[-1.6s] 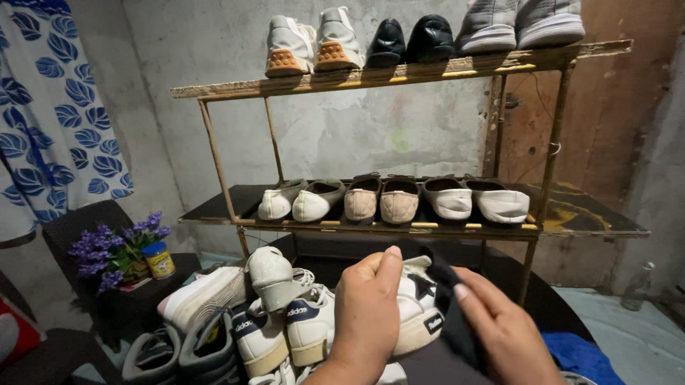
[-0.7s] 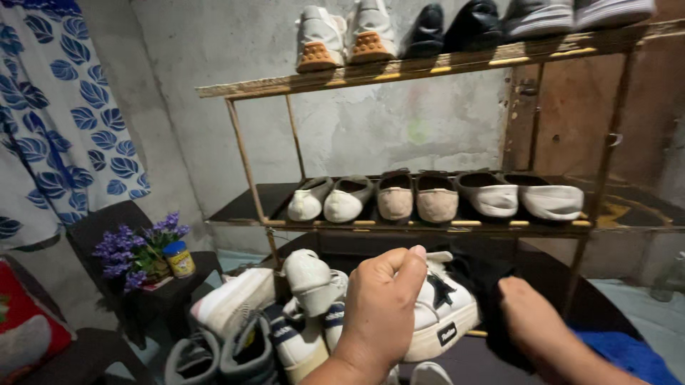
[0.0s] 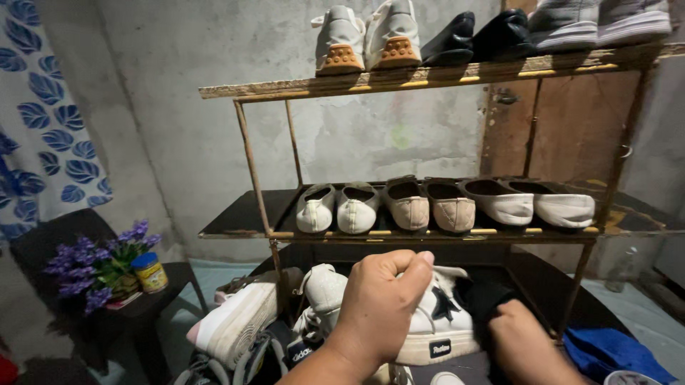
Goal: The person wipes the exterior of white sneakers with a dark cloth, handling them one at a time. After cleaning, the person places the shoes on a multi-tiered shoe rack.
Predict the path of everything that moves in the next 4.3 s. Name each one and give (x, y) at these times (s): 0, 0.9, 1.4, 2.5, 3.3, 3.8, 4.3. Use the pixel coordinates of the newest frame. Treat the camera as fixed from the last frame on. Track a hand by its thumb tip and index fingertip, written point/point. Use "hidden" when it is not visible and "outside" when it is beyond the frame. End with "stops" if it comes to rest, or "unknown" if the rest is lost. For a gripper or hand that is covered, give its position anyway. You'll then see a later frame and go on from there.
white sneaker with black star and strap: (440, 321) (442, 326) (454, 301) (465, 324) (471, 311) (485, 321) (458, 326)
dark cloth: (487, 302) (502, 329) (503, 314) (483, 245) (490, 240) (501, 241) (503, 293)
left hand: (426, 255)/(408, 297) (410, 249)/(406, 267) (416, 256)/(375, 257) (423, 266)/(452, 287) (430, 265)/(450, 281) (443, 279)/(459, 293) (413, 284)/(448, 310)
right hand: (488, 322)/(476, 311) (501, 321)/(480, 348) (474, 295)/(475, 291) (479, 252)/(468, 265) (480, 250)/(460, 278) (498, 253)/(474, 274) (493, 258)/(487, 255)

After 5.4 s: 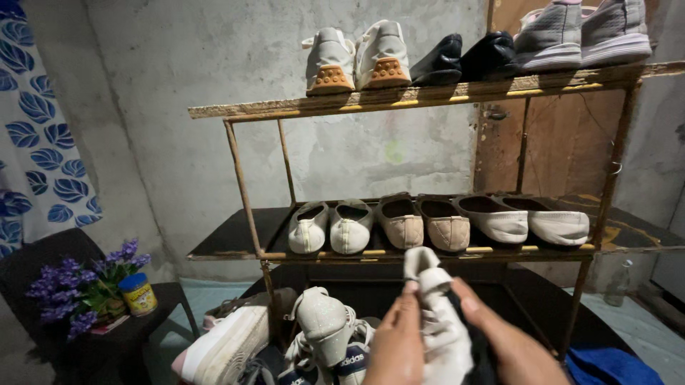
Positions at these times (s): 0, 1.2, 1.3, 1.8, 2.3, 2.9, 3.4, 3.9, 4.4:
white sneaker with black star and strap: (441, 324) (486, 307) (469, 303) (460, 301) (463, 298) (420, 286) (441, 299) (438, 311) (471, 328)
dark cloth: (478, 344) (499, 260) (485, 264) (487, 292) (479, 272) (448, 293) (465, 305) (467, 318) (499, 323)
left hand: (409, 290)/(421, 303) (460, 286)/(450, 288) (444, 280)/(439, 288) (433, 282)/(436, 290) (440, 281)/(439, 285) (398, 272)/(397, 278) (425, 283)/(428, 281) (417, 280)/(414, 279) (446, 295)/(447, 297)
right hand: (472, 294)/(451, 276) (506, 278)/(492, 260) (498, 286)/(485, 267) (500, 283)/(480, 265) (481, 281)/(464, 263) (460, 304)/(439, 287) (468, 289)/(450, 274) (467, 295)/(447, 283) (494, 282)/(465, 296)

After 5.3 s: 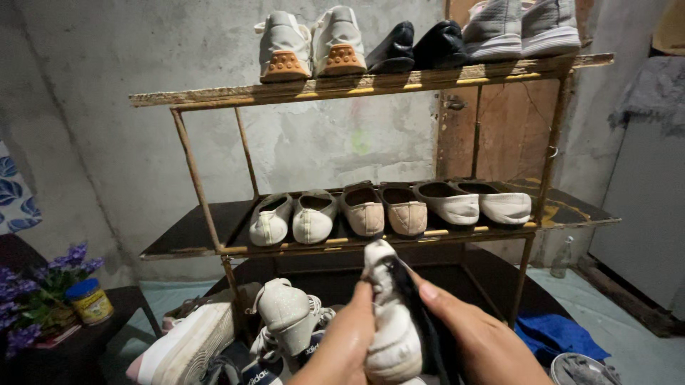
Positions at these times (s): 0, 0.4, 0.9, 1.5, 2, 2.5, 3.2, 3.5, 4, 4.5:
white sneaker with black star and strap: (391, 312) (429, 314) (447, 310) (454, 316) (442, 313) (441, 313) (428, 316) (451, 331) (432, 327) (417, 329)
dark cloth: (425, 319) (439, 251) (460, 230) (474, 254) (453, 229) (451, 237) (442, 270) (495, 319) (452, 278) (449, 301)
left hand: (367, 284)/(396, 306) (391, 262)/(421, 270) (402, 263)/(418, 273) (411, 274)/(441, 306) (401, 268)/(426, 297) (396, 281)/(427, 292) (390, 278)/(410, 283) (419, 300)/(442, 307) (402, 291)/(433, 308) (401, 289)/(430, 311)
right hand: (435, 293)/(407, 277) (442, 229)/(424, 216) (465, 219)/(462, 203) (478, 244)/(463, 249) (460, 243)/(441, 238) (457, 255)/(449, 238) (453, 266)/(438, 242) (475, 267)/(451, 281) (464, 279)/(445, 266) (449, 291)/(430, 264)

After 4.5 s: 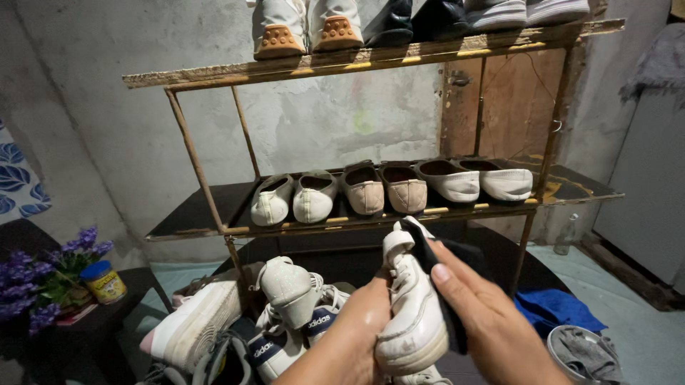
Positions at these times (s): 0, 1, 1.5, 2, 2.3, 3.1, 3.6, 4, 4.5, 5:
white sneaker with black star and strap: (413, 306) (430, 307) (430, 303) (420, 293) (429, 239) (405, 277) (427, 278) (457, 300) (442, 322) (431, 325)
dark cloth: (444, 278) (464, 252) (461, 261) (488, 306) (499, 264) (434, 273) (469, 255) (473, 212) (467, 251) (442, 274)
left hand: (397, 268)/(426, 289) (426, 271)/(453, 301) (421, 266)/(449, 299) (372, 253)/(418, 281) (376, 258)/(401, 298) (397, 261)/(410, 268) (407, 269)/(422, 244) (430, 250)/(441, 238) (402, 245)/(443, 270) (403, 246)/(435, 258)
right hand: (443, 268)/(427, 243) (465, 265)/(440, 240) (462, 263)/(444, 237) (469, 242)/(448, 268) (496, 217)/(487, 238) (444, 273)/(430, 244) (476, 252)/(449, 253) (484, 213)/(459, 227) (467, 235)/(461, 225) (440, 276)/(436, 263)

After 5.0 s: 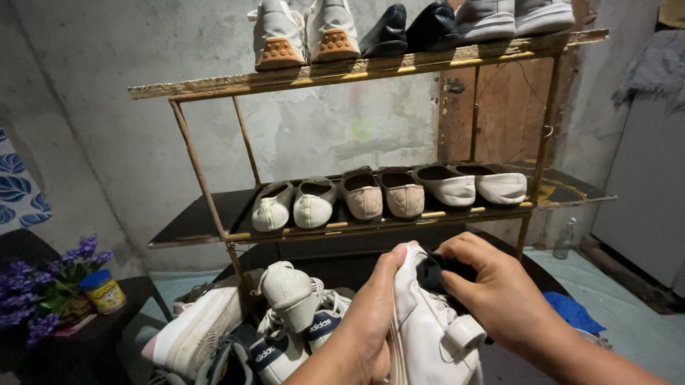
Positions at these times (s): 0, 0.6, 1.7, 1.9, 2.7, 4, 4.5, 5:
white sneaker with black star and strap: (430, 323) (428, 326) (440, 321) (447, 329) (461, 337) (467, 358) (454, 352) (437, 353)
dark cloth: (440, 274) (428, 285) (458, 283) (477, 306) (476, 303) (449, 289) (451, 283) (409, 283)
left hand: (401, 247)/(433, 258) (399, 243)/(430, 262) (399, 248)/(422, 260) (412, 258)/(440, 283) (464, 357)/(469, 345) (464, 322)/(454, 353) (438, 298)/(411, 333) (428, 317)/(416, 338)
right hand: (438, 275)/(434, 263) (428, 285)/(423, 274) (444, 244)/(425, 236) (445, 253)/(432, 254) (427, 254)/(418, 267) (440, 248)/(421, 258) (469, 269)/(457, 296) (422, 292)/(412, 280)

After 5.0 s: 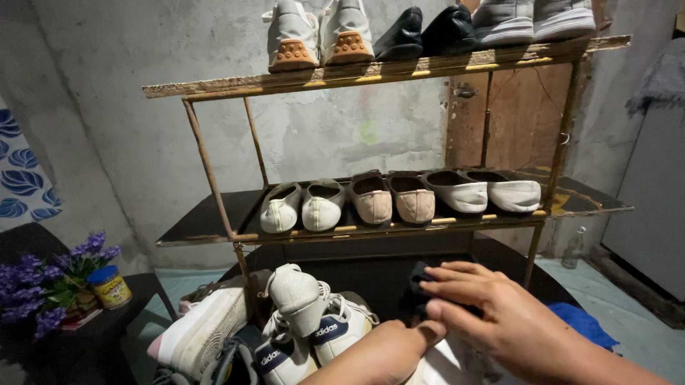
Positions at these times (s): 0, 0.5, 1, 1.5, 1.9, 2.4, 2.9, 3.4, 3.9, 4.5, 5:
white sneaker with black star and strap: (449, 364) (473, 347) (463, 378) (467, 382) (495, 339) (497, 342) (497, 331) (464, 324) (449, 312) (436, 292) (404, 270)
dark cloth: (423, 291) (465, 297) (428, 325) (435, 326) (497, 265) (517, 288) (523, 287) (480, 253) (467, 244) (470, 268) (447, 312)
left hand: (441, 326)/(426, 347) (475, 350)/(473, 351) (475, 382)/(473, 352) outside/(483, 353) (503, 357)/(497, 324) (494, 363)/(494, 333) (490, 348)/(498, 339) (432, 275)/(470, 303) (420, 263)/(464, 288) (391, 248)/(439, 264) (366, 246)/(408, 247)
right hand: (437, 301)/(426, 288) (460, 274)/(433, 254) (429, 283)/(430, 286) (438, 296)/(435, 298) (493, 247)/(465, 263) (485, 248)/(463, 267) (492, 246)/(470, 264) (496, 232)/(465, 233) (478, 252)/(457, 238) (469, 285)/(441, 275) (461, 304)/(466, 257)

